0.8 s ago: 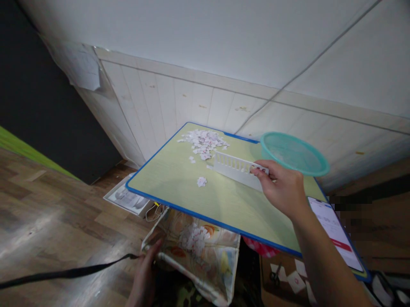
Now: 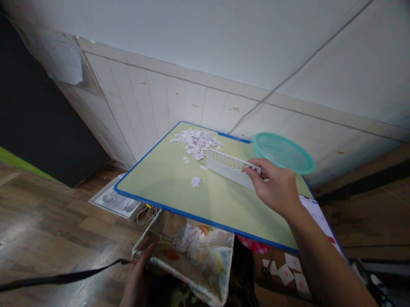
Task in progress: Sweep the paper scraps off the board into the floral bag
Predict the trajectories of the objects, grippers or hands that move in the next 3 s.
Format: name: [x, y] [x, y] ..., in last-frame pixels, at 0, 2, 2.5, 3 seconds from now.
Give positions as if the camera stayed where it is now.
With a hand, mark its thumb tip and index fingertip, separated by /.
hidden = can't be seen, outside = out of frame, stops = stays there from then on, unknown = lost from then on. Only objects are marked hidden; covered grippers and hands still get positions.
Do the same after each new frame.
white slotted plastic panel: [231, 169] [246, 160] [241, 156] [238, 169]
left hand: [153, 244]/[153, 242] [154, 242]/[154, 233] [154, 253]/[153, 243] [152, 241]/[157, 237]
right hand: [249, 169]/[246, 167] [258, 162]/[257, 161] [255, 162]/[253, 165] [260, 175]/[259, 176]

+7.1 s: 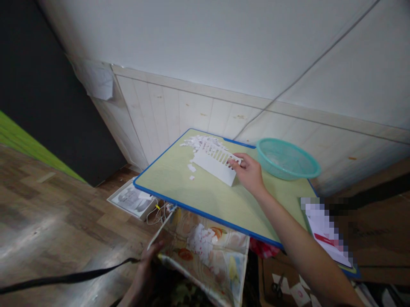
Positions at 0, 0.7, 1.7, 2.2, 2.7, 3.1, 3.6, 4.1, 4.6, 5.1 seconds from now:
white slotted plastic panel: [217, 162] [223, 164] [228, 166] [229, 168] [223, 174] [225, 174] [230, 179] [231, 175] [219, 186] [213, 186]
floral fabric bag: [202, 254] [201, 255] [197, 254] [195, 252] [194, 251] [191, 249] [191, 246] [188, 243] stops
right hand: [229, 161]/[230, 157] [234, 160]/[235, 158] [241, 158]/[243, 156] [239, 159]/[241, 158] [236, 164]/[239, 162] [239, 166]/[241, 165] [242, 169]/[246, 168] [244, 168]/[247, 166] [229, 177]/[232, 172] [225, 180]/[230, 176]

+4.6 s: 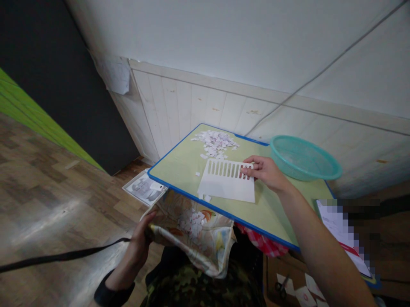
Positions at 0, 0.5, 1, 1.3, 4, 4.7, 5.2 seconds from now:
white slotted plastic panel: [227, 180] [222, 180] [235, 187] [231, 157] [230, 165] [217, 152] [234, 173]
right hand: [239, 172]/[242, 168] [234, 174]/[239, 171] [247, 177]/[251, 175] [240, 153]/[245, 153] [243, 169]/[241, 170] [231, 155]/[231, 156] [252, 179]/[251, 180]

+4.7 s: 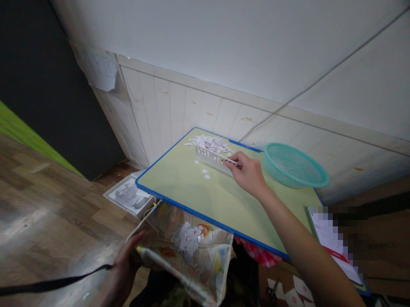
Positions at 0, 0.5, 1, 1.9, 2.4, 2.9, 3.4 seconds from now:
white slotted plastic panel: [215, 160] [233, 183] [246, 217] [247, 198] [236, 168] [239, 174] [239, 171]
right hand: [229, 164]/[229, 165] [253, 191]/[250, 191] [267, 223]/[257, 222] [268, 205]/[267, 205] [248, 171]/[250, 173] [253, 174]/[257, 175] [250, 171]/[255, 172]

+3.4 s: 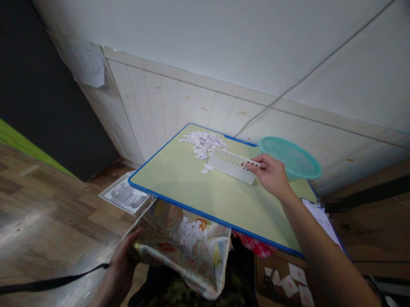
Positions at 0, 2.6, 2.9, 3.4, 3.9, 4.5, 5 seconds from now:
white slotted plastic panel: [233, 165] [236, 170] [235, 168] [237, 172] [236, 179] [232, 182] [234, 187]
right hand: [244, 165]/[249, 166] [248, 165]/[251, 166] [247, 165]/[251, 165] [247, 169]/[252, 169] [251, 175]/[256, 176] [247, 180]/[250, 181] [253, 192]/[250, 192]

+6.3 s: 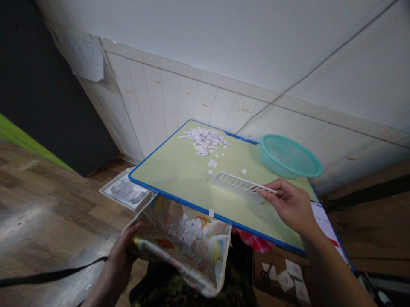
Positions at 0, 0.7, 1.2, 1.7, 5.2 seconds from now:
white slotted plastic panel: [242, 185] [250, 187] [240, 178] [244, 215] [254, 162]
right hand: [258, 190]/[260, 192] [269, 195]/[270, 195] [260, 180]/[260, 179] [213, 167]/[216, 172] [261, 151]/[266, 153]

